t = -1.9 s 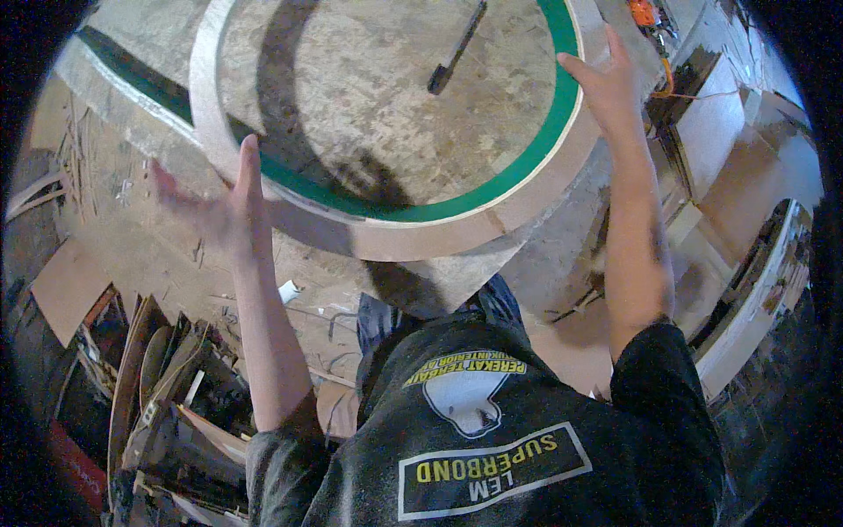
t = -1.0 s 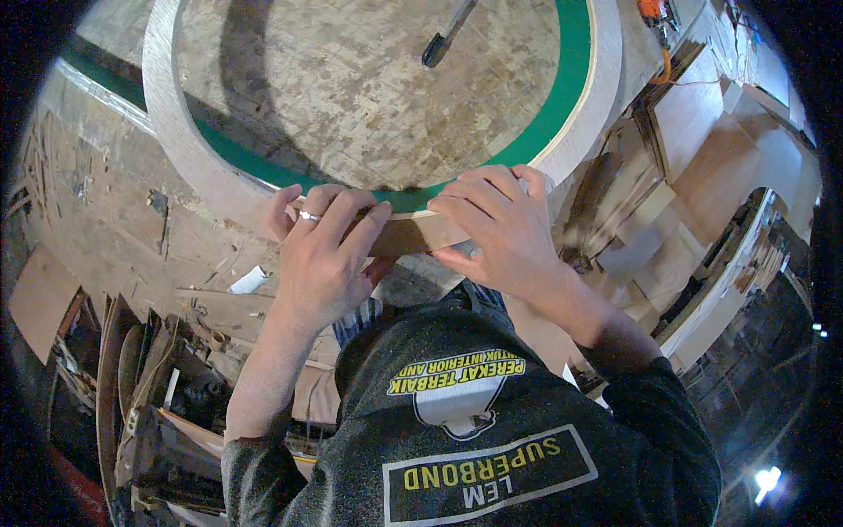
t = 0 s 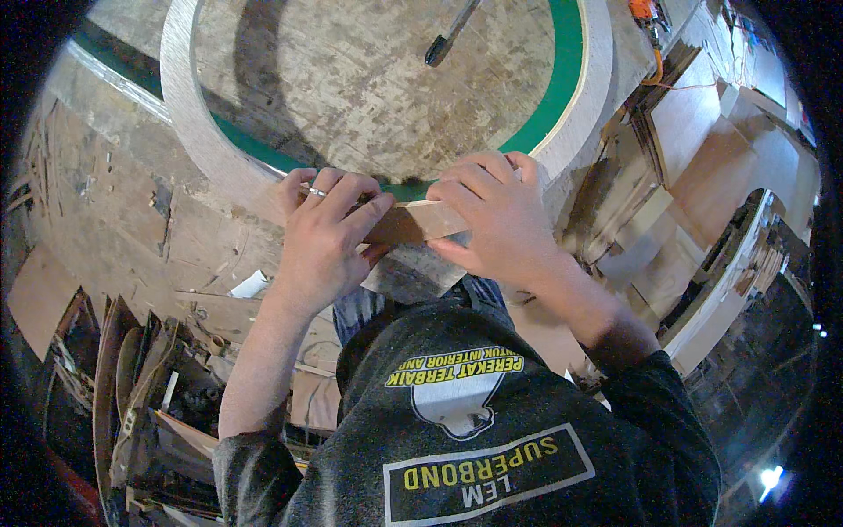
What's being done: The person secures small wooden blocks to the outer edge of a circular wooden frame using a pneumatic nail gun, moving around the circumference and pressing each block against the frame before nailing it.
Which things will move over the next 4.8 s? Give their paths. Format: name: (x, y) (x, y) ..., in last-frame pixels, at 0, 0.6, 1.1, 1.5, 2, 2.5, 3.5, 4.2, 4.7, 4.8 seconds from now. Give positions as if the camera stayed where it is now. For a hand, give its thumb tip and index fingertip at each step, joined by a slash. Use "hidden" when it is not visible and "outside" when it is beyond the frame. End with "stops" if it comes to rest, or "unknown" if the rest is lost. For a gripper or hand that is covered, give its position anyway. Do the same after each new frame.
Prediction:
circular wooden frame with green lining strip: (419, 221) (443, 214) (432, 215) (445, 153) (442, 137) (420, 168) (399, 182) (425, 179) (413, 194) (429, 163)
orange pneumatic nail gun: (647, 13) outside (670, 36) (657, 225) (586, 232) (527, 176) (509, 173) (525, 172) (509, 177) (520, 173)
left hand: (382, 247)/(388, 203) (372, 249)/(380, 203) (370, 236)/(377, 197) (367, 190)/(364, 143) (370, 173)/(362, 118) (390, 185)/(391, 134) (363, 185)/(376, 138) (389, 165)/(403, 144) (375, 197)/(386, 152) (390, 175)/(395, 136)
right hand: (440, 244)/(434, 196) outside (671, 33)/(671, 33) (662, 232)/(674, 192) (530, 279)/(566, 227) (477, 223)/(522, 199) (460, 233)/(507, 203) (472, 216)/(519, 197) (458, 228)/(498, 195) (477, 219)/(516, 191)

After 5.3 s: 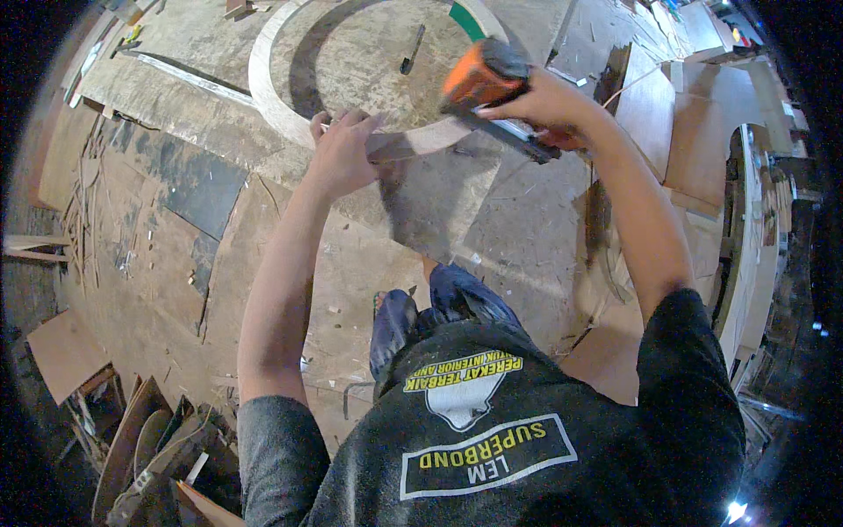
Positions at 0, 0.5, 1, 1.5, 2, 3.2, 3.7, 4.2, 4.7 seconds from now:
circular wooden frame with green lining strip: (424, 140) (427, 151) (434, 145) (431, 156) (434, 151) (411, 125) (410, 128) (401, 128) (408, 128)
orange pneumatic nail gun: (504, 97) (595, 146) (601, 202) (611, 190) (599, 201) (501, 135) (482, 122) stops
left hand: (392, 163)/(389, 120) (384, 178)/(386, 142) (394, 172)/(397, 141) (386, 183)/(389, 147) (386, 181)/(394, 145) (384, 150)/(379, 107) (399, 145)/(389, 110) (391, 153)/(389, 111) (392, 153)/(385, 111)
right hand: (489, 117)/(493, 95) (578, 148)/(588, 139) (585, 208)/(601, 195) (596, 195)/(608, 186) (585, 204)/(596, 194) (466, 133)/(494, 133) (446, 119)/(481, 119) stops

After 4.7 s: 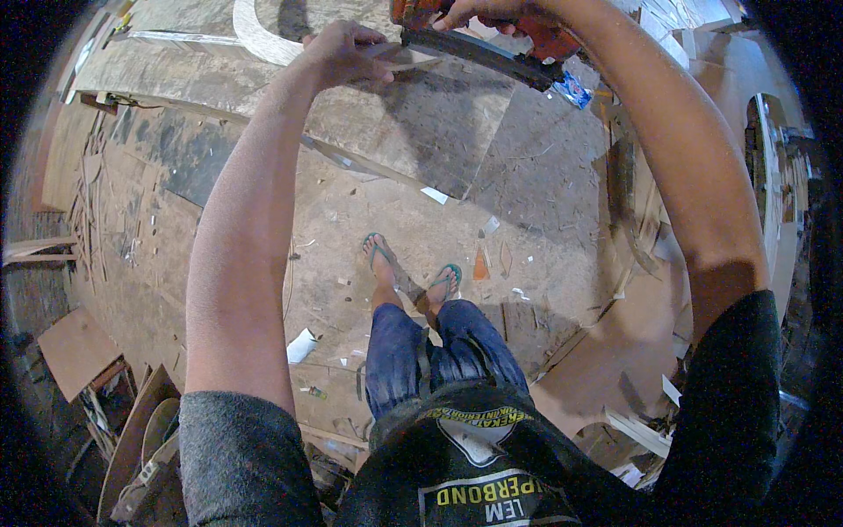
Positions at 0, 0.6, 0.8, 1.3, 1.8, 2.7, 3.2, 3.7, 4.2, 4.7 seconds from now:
circular wooden frame with green lining strip: (400, 54) (437, 53) (441, 61) (427, 76) (431, 78) (407, 66) (392, 44) (404, 38) (413, 45) (399, 55)
orange pneumatic nail gun: (477, 24) (591, 98) (625, 142) outside outside (654, 141) (647, 216) (643, 232) (623, 140) (482, 60)
left hand: (385, 80)/(374, 40) (395, 91)/(392, 50) (396, 99)/(387, 68) (381, 98)/(376, 71) (371, 114)/(364, 69) (360, 96)/(360, 63) (349, 77)/(347, 45) (361, 64)/(357, 36) (370, 67)/(380, 30) (371, 69)/(377, 35)
right hand: (436, 28)/(479, 24) (573, 129)/(591, 99) (608, 168)/(619, 153) outside outside (644, 147)/(652, 149) (634, 169)/(653, 153) (622, 173)/(639, 152) (579, 80)/(595, 61) (428, 21)/(469, 28)

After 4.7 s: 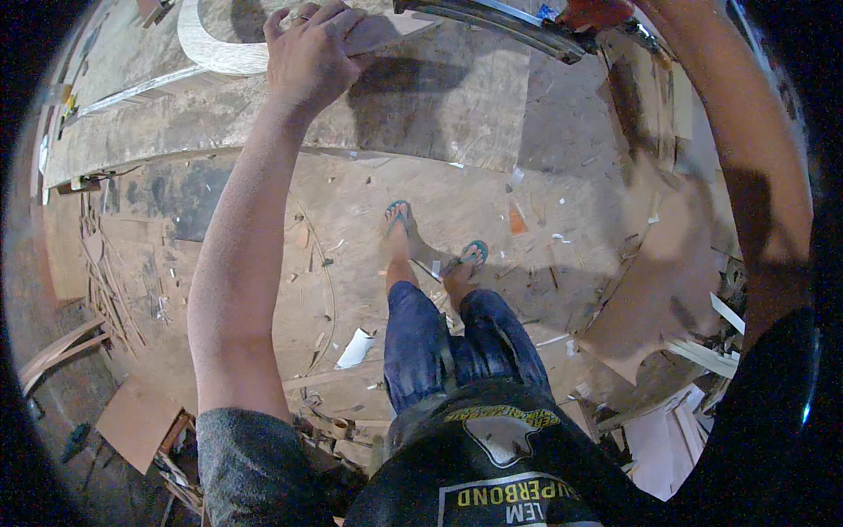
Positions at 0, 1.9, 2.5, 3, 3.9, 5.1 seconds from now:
circular wooden frame with green lining strip: (393, 28) (420, 29) (422, 48) (435, 42) (425, 43) (397, 36)
left hand: (365, 51)/(361, 12) (389, 75)/(365, 2) (368, 93)/(356, 59) (383, 92)/(360, 52) (260, 70)/(220, 84) (373, 81)/(357, 31)
right hand: outside (541, 20)/outside outside outside outside (439, 51)/(408, 11)

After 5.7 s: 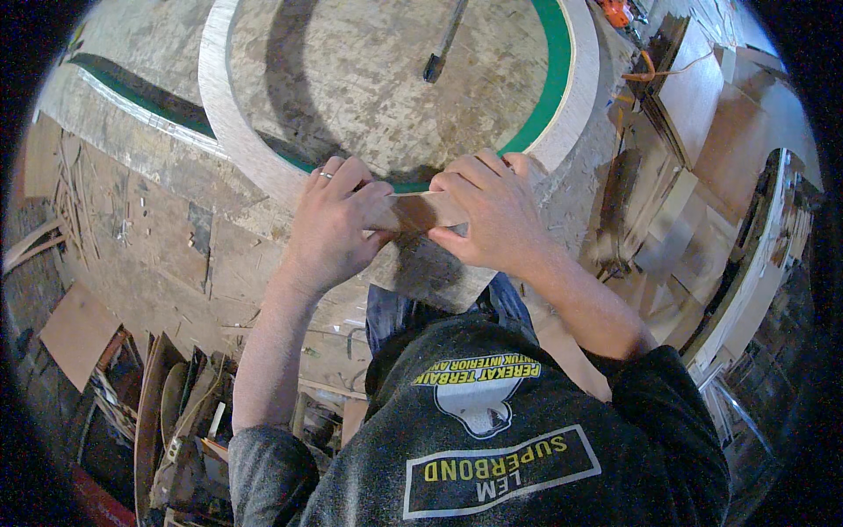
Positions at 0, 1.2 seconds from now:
circular wooden frame with green lining strip: (415, 211) (453, 200)
orange pneumatic nail gun: (619, 13) outside
right hand: (439, 233)/(440, 189) outside

